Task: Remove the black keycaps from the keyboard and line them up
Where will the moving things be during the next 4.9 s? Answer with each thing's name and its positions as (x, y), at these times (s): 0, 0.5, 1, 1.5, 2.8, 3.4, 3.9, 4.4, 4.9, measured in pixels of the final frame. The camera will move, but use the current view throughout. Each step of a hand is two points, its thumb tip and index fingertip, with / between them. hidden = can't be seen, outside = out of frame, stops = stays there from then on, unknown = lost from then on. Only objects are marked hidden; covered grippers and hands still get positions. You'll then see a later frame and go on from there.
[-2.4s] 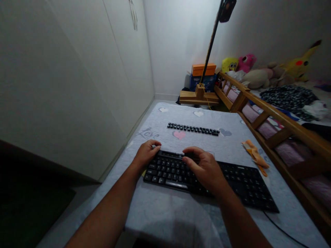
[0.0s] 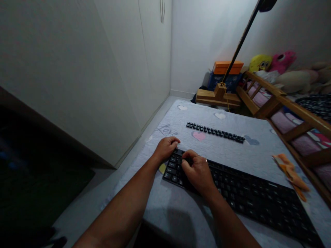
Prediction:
wire keycap puller with black handle: (191, 161) (191, 159) (191, 156) (187, 152) (181, 159) (183, 155) (180, 158) (183, 153) (181, 156)
right hand: (184, 161)/(181, 162) (183, 160)/(181, 161) (184, 159)/(182, 159) (181, 156)/(179, 156) (175, 161)/(174, 161) (177, 158)/(176, 157) (176, 161)/(174, 160) (178, 157)/(177, 155) (177, 160)/(175, 158)

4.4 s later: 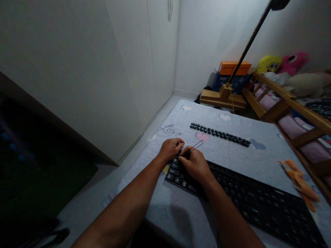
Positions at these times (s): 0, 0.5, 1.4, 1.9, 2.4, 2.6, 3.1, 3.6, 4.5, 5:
wire keycap puller with black handle: (187, 154) (184, 157) (186, 156) (192, 150) (203, 148) (202, 150) (206, 151) (218, 158) (229, 174) (228, 174)
wide black keycap: hidden hidden hidden (182, 154) (190, 151) (190, 152) (191, 153) (191, 147) (191, 130) (192, 129)
left hand: (183, 145)/(184, 145) (183, 145)/(184, 145) (183, 145)/(185, 145) (183, 144)/(185, 145) (188, 153)/(188, 148) (189, 155)/(189, 150) (190, 154)/(190, 151) (189, 149)/(188, 145) (191, 131)/(190, 129) (191, 130)/(191, 129)
right hand: (181, 158)/(180, 156) (180, 161)/(178, 159) (181, 159)/(180, 157) (186, 154)/(185, 153) (195, 150)/(196, 149) (194, 150)/(195, 151) (196, 152)/(197, 151) (209, 158)/(208, 159) (221, 168)/(220, 168) (220, 168)/(219, 169)

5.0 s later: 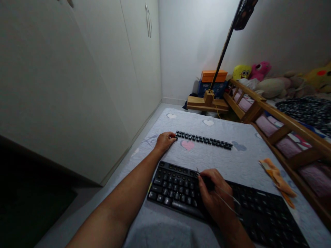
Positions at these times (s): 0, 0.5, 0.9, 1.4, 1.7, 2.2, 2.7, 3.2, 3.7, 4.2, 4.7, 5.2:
wire keycap puller with black handle: (209, 184) (209, 184) (209, 184) (209, 183) (209, 183) (210, 184) (210, 183) (209, 182) (206, 187) (205, 183) (186, 174) (181, 172)
left hand: (175, 139)/(176, 137) (174, 139)/(175, 137) (173, 140)/(174, 137) (173, 140)/(176, 138) (173, 140)/(176, 138) (173, 139)/(177, 137) (174, 139)/(176, 138) (170, 138)/(173, 137) (171, 154)/(174, 153) (166, 155)/(169, 154) (169, 157)/(172, 156) (169, 157)/(172, 157)
right hand: (202, 178)/(201, 179) (201, 178)/(200, 179) (202, 178)/(201, 180) (202, 178)/(200, 180) (201, 178)/(200, 179) (202, 178)/(200, 180) (202, 178)/(200, 180) (200, 177)/(200, 179) (198, 183)/(195, 184) (193, 183)/(191, 184) (177, 176)/(176, 174) (171, 174)/(171, 174)

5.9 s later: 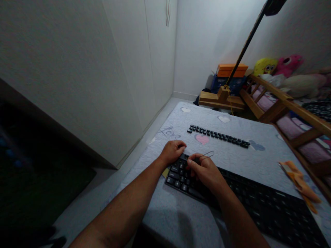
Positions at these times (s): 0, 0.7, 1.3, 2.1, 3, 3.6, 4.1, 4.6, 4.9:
wire keycap puller with black handle: (198, 160) (194, 163) (193, 168) (190, 168) (193, 161) (194, 157) (203, 157) (207, 160) (209, 161)
left hand: (184, 148)/(187, 148) (184, 148)/(187, 148) (184, 148)/(187, 148) (184, 148)/(187, 148) (184, 148)/(187, 148) (184, 149)/(187, 148) (191, 167)/(195, 157) (194, 163)/(194, 158) (195, 163)/(194, 157)
right hand: (188, 161)/(187, 163) (186, 165)/(185, 166) (186, 170)/(185, 167) (184, 169)/(183, 168) (186, 164)/(186, 163) (187, 161)/(188, 162) (194, 159)/(195, 161) (196, 159)/(197, 159) (198, 159)/(199, 157)

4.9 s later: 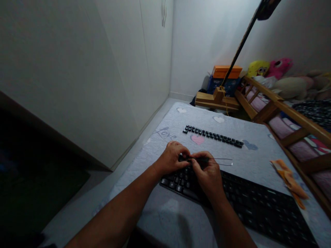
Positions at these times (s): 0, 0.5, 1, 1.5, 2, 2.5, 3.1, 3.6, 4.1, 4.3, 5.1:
wire keycap puller with black handle: (203, 162) (204, 163) (206, 164) (202, 163) (203, 142) hidden hidden hidden (205, 134) (213, 143) (205, 171)
small black keycap: (189, 160) (190, 158) (191, 156) (192, 157) (193, 138) (190, 133) stops
left hand: (190, 164)/(189, 157) (188, 160)/(191, 156) (188, 157)/(190, 153) (190, 159)/(191, 155) (178, 144)/(179, 142) (178, 144)/(179, 144) (178, 144)/(180, 145) (178, 144)/(180, 145) stops
right hand: (193, 160)/(193, 158) (195, 160)/(194, 158) (200, 158)/(195, 159) (194, 160)/(191, 155) (195, 141)/(195, 139) (192, 135)/(191, 132) (192, 135)/(191, 132) (192, 135)/(191, 132) (205, 127)/(197, 130) (216, 136)/(204, 141) (196, 168)/(192, 166)

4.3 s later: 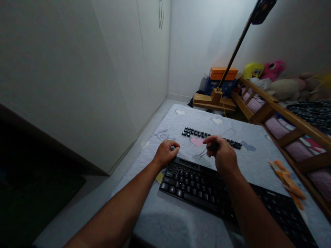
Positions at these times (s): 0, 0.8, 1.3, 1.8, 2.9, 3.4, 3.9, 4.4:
wire keycap puller with black handle: (213, 145) (205, 175) (200, 175) (197, 178) (199, 169) (196, 172) (195, 171) (193, 174)
right hand: (215, 138)/(204, 144) (196, 172)/(192, 169) (191, 175)/(189, 173) (188, 177)/(187, 177) (188, 168)/(190, 171) (187, 171)/(188, 174) (184, 170)/(186, 172) (185, 173)/(186, 175)

